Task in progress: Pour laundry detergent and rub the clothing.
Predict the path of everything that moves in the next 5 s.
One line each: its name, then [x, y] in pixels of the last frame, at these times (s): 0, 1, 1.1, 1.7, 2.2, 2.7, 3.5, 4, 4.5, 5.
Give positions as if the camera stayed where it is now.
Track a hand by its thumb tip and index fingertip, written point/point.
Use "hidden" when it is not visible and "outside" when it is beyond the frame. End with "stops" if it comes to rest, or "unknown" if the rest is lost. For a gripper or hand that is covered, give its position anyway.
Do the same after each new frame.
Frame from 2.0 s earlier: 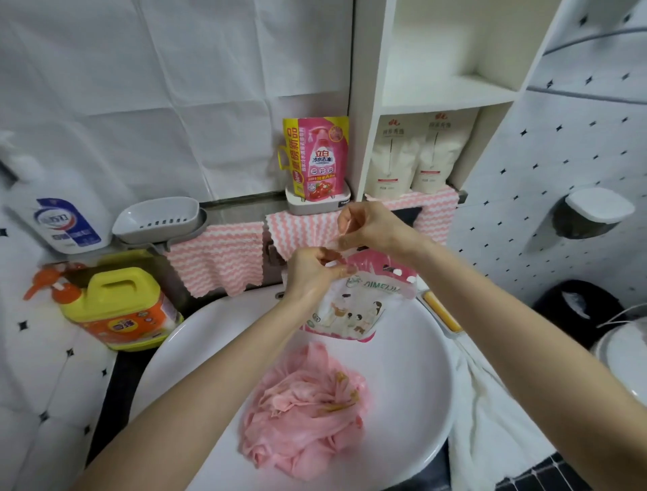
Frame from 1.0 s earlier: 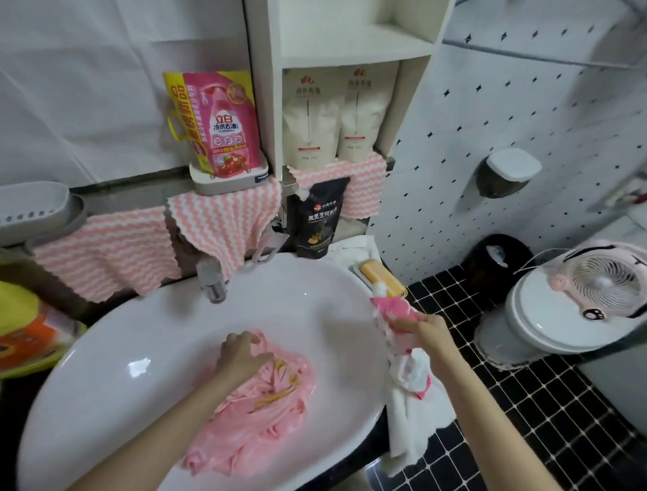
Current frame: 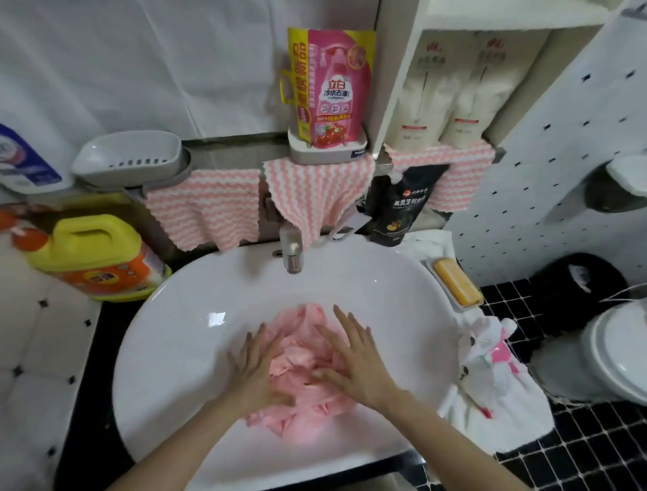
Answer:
pink garment: [301, 373] [289, 343] [297, 349] [300, 351] [294, 352] [289, 321] [289, 329] [291, 331] [292, 338] [294, 340]
left hand: [299, 404]/[276, 326] [296, 389]/[292, 331] [300, 410]/[293, 357] [283, 327]/[275, 348] [301, 356]/[290, 337] [279, 297]/[279, 309] [288, 325]/[285, 312] [289, 335]/[287, 332] [292, 353]/[287, 341] [292, 362]/[283, 331]
right hand: [317, 366]/[319, 322] [317, 391]/[301, 326] [326, 403]/[300, 343] [317, 324]/[323, 335] [293, 338]/[302, 327] [314, 301]/[307, 301] [296, 305]/[299, 317] [288, 308]/[301, 327] [291, 349]/[303, 339] [288, 356]/[294, 334]

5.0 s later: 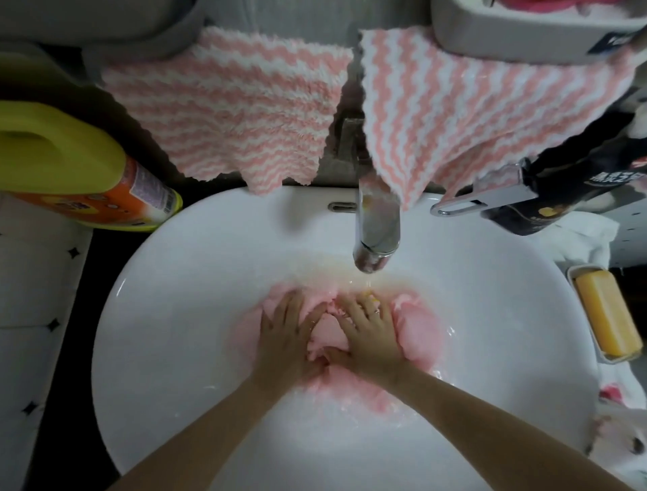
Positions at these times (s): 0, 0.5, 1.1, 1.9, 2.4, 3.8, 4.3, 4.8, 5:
pink garment: [336, 342] [328, 328] [331, 333] [341, 353] [337, 357] [340, 341] [336, 338] [343, 340] [348, 364]
left hand: [325, 351]/[320, 306] [298, 319]/[296, 286] [314, 344]/[328, 321] [336, 345]/[325, 292] [338, 361]/[325, 323] [320, 341]/[312, 300] [321, 331]/[306, 303] [314, 282]/[314, 297] [341, 360]/[330, 319]
right hand: [322, 344]/[333, 312] [346, 331]/[347, 280] [353, 347]/[341, 322] [349, 315]/[343, 306] [334, 348]/[344, 322] [359, 323]/[357, 282] [330, 323]/[341, 303] [368, 301]/[361, 301] [377, 363]/[367, 331]

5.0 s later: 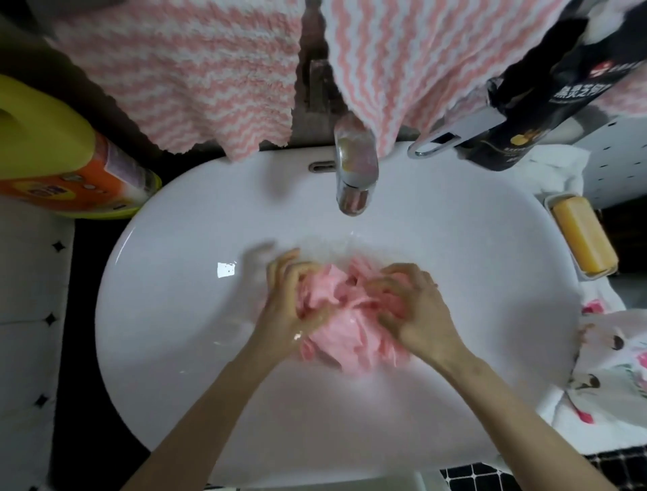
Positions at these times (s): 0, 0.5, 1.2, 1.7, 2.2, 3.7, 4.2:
pink garment: [346, 314] [340, 304] [341, 327] [339, 324] [345, 307] [346, 313] [338, 292]
left hand: [339, 309]/[324, 274] [334, 287]/[329, 277] [303, 300]/[269, 269] [316, 285]/[312, 278] [326, 273]/[310, 243] [318, 301]/[316, 279] [319, 259]/[314, 254]
right hand: [373, 308]/[361, 283] [336, 280]/[342, 266] [346, 312]/[363, 295] [334, 279]/[341, 281] [350, 278]/[356, 257] [324, 295]/[333, 271] [331, 241]/[338, 259]

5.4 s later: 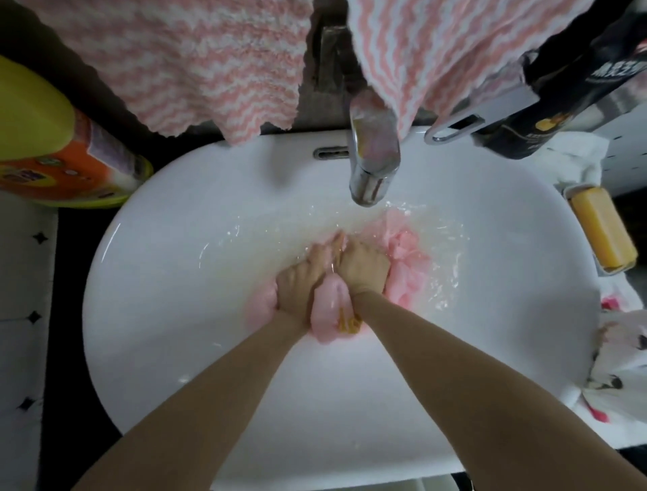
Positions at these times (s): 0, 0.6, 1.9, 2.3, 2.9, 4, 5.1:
pink garment: [342, 281] [335, 318] [330, 323] [333, 315] [338, 303] [335, 294] [332, 289]
left hand: [335, 268]/[330, 249] [346, 326]/[326, 267] [324, 314]/[310, 281] [323, 281]/[323, 273] [297, 231]/[296, 228] [279, 219]/[291, 230] [324, 225]/[322, 232]
right hand: [340, 233]/[343, 250] [337, 304]/[348, 255] [320, 304]/[337, 262] [328, 270]/[337, 264] [357, 242]/[357, 221] [383, 222]/[370, 227] [362, 230]/[356, 246]

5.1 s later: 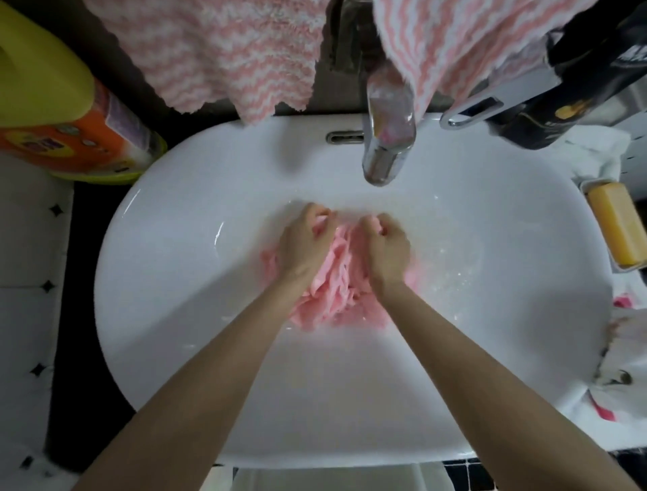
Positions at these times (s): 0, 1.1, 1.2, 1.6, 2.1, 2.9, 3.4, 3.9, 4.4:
pink garment: [339, 275] [341, 280] [342, 278] [344, 308] [343, 291] [343, 319] [336, 284] [349, 287] [339, 308]
left hand: [333, 211]/[331, 218] [331, 233]/[325, 243] [334, 216]/[328, 230] [330, 283]/[316, 267] [330, 263]/[326, 258] [346, 305]/[336, 266] [333, 243]/[330, 239] [318, 217]/[320, 216] [335, 287]/[335, 260]
right hand: [371, 217]/[365, 234] [353, 230]/[356, 255] [361, 221]/[358, 248] [354, 279]/[359, 255] [345, 256]/[351, 258] [340, 287]/[345, 261] [346, 232]/[350, 252] [376, 221]/[378, 215] [331, 283]/[343, 265]

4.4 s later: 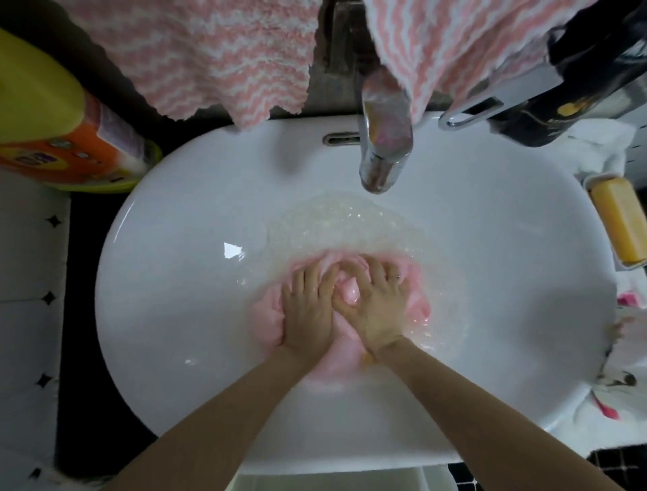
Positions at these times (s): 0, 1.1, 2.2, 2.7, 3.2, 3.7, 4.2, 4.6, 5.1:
pink garment: [340, 312] [339, 300] [342, 297] [340, 294] [340, 289] [341, 286] [344, 295] stops
left hand: [336, 291]/[335, 264] [361, 335]/[351, 292] [342, 313]/[323, 272] [344, 303]/[330, 287] [347, 320]/[319, 264] [281, 293]/[274, 256] [285, 297]/[269, 283] [281, 295]/[270, 286] [268, 283]/[250, 299]
right hand: [332, 288]/[343, 268] [359, 269]/[386, 237] [323, 263]/[333, 250] [334, 257]/[338, 246] [377, 211]/[377, 244] [429, 250]/[444, 218] [337, 324]/[337, 268] [373, 390]/[406, 286] [324, 302]/[322, 254]

